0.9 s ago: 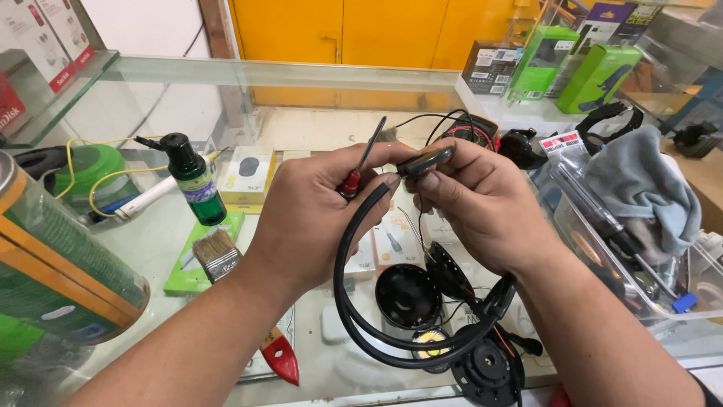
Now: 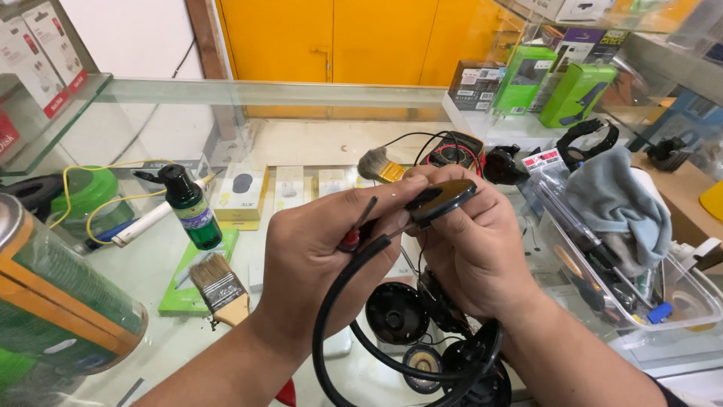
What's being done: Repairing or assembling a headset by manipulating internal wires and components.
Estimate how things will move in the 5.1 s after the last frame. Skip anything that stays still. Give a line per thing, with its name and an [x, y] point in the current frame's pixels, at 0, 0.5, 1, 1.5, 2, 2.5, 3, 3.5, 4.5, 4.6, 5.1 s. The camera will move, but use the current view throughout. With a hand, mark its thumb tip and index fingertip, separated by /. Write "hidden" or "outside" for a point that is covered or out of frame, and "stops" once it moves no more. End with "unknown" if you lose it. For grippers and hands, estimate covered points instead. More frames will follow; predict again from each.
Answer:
black disassembled headset: [331, 294] [321, 288] [320, 287] [320, 271] [319, 272] [320, 271] [320, 273] [331, 275] [329, 278] [329, 279] [332, 286]
red-handled screwdriver: [355, 232] [356, 238] [367, 230] [373, 206] [371, 206] [370, 204] [362, 206] [351, 214] [352, 218] [353, 219] [359, 226]
left hand: [401, 220]/[413, 185] [392, 215]/[410, 179] [381, 212]/[403, 180] [377, 210]/[402, 179] [383, 210]/[402, 183] [382, 210]/[398, 186] [382, 212]/[398, 185] [371, 217]/[391, 185] [376, 214]/[393, 186] [377, 213]/[397, 185] [377, 223]/[404, 192]
right hand: [437, 210]/[431, 201] [430, 201]/[420, 184] [427, 194]/[412, 187] [430, 186]/[413, 205] [427, 188]/[417, 207] [427, 184]/[425, 202] [422, 192]/[421, 188] [411, 198]/[426, 189] [415, 204]/[420, 195] [415, 205]/[413, 196] [422, 200]/[412, 191]

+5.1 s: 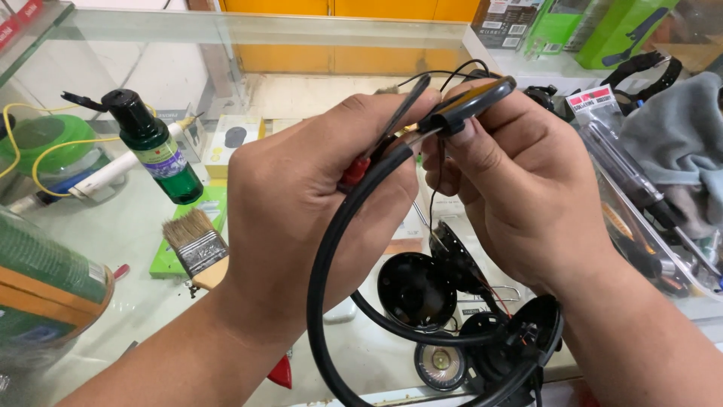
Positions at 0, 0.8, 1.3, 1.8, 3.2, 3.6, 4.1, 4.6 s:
black disassembled headset: [328, 243] [323, 243] [321, 240] [347, 237] [358, 241] [349, 231] [305, 225] [309, 222]
red-handled screwdriver: [365, 158] [389, 139] [386, 136] [406, 137] [419, 140] [415, 131] [378, 111] [387, 106]
left hand: [391, 154]/[434, 104] [398, 141]/[427, 98] [400, 136]/[428, 102] [426, 138]/[427, 92] [403, 137]/[424, 90] [402, 135]/[422, 96] [388, 125]/[419, 86] [392, 127]/[423, 79]
right hand: [455, 125]/[438, 117] [454, 116]/[428, 120] [448, 112]/[430, 139] [451, 113]/[427, 119] [438, 125]/[437, 139] [446, 117]/[438, 147] [438, 107]/[428, 133] [440, 111]/[419, 131]

